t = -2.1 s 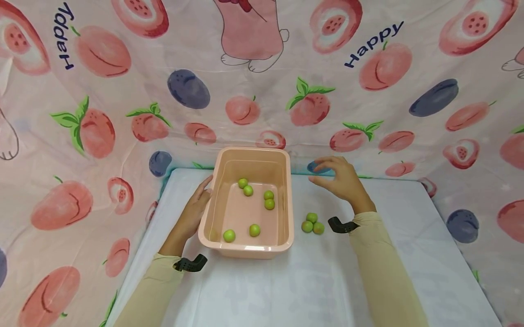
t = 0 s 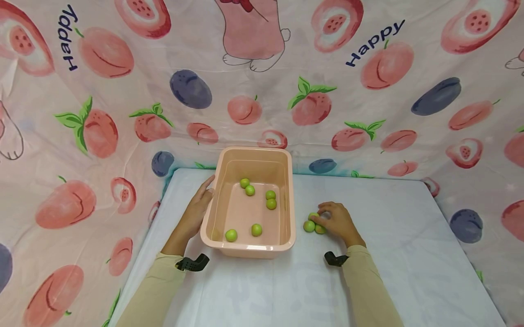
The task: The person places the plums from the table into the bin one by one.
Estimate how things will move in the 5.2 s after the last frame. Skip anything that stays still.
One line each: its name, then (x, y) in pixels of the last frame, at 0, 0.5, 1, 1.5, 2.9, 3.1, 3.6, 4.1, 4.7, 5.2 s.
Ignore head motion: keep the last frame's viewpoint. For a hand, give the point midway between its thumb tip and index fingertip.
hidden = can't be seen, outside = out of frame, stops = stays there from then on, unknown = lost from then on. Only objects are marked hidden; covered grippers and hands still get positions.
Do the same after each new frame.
green plum: (314, 217) (314, 217) (315, 211) (314, 196) (287, 155) (276, 154) (256, 152) (245, 156) (244, 155) (258, 194)
right hand: (315, 217) (316, 217) (316, 210) (315, 197) (288, 157) (279, 155) (257, 154) (248, 158) stops

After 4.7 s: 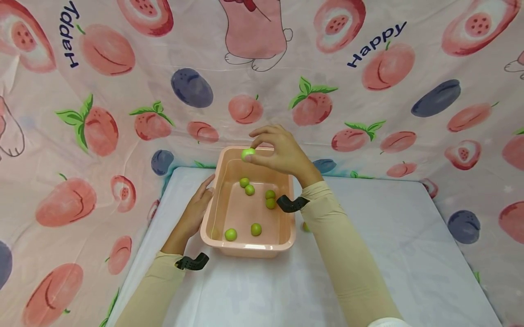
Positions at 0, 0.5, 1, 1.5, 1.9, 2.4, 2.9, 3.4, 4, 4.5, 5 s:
green plum: (247, 154) (261, 193) stops
right hand: (250, 156) (252, 155) (265, 158) (296, 162) (311, 174) (319, 193) (319, 210) (320, 222) (320, 228) (321, 228) (321, 224)

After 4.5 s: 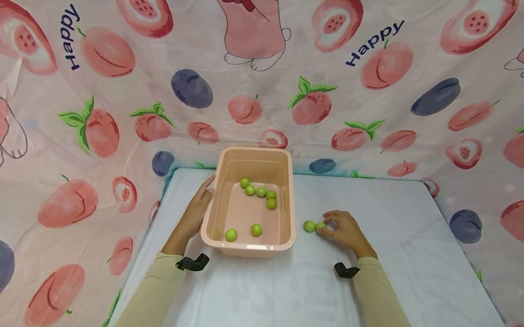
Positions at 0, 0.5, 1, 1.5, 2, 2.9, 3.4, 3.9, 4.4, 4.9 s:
green plum: (321, 227) (321, 223) (320, 210) (316, 196) (310, 182) (282, 160) (262, 156) (252, 157) (252, 157) (257, 206)
right hand: (321, 228) (322, 224) (321, 211) (316, 198) (310, 184) (283, 162) (264, 158) (253, 160) stops

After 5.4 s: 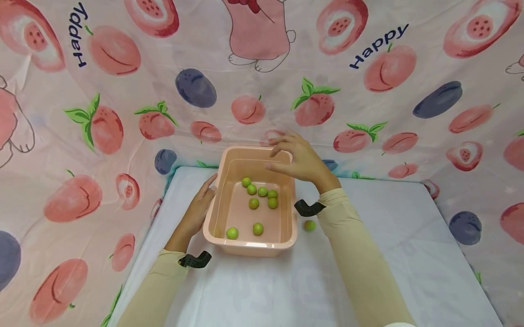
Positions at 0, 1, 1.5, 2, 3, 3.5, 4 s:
right hand: (270, 163) (311, 193) (312, 206) (312, 218) (311, 225) stops

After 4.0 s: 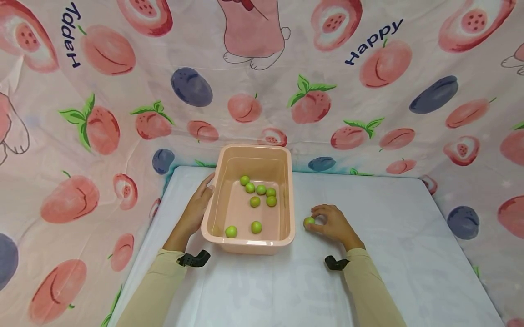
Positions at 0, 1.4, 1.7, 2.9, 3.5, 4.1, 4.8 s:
green plum: (309, 223) (304, 196) (303, 187) (277, 162) (254, 159) (250, 160) hidden
right hand: (310, 222) (305, 197) (304, 189) (277, 164) (256, 161) stops

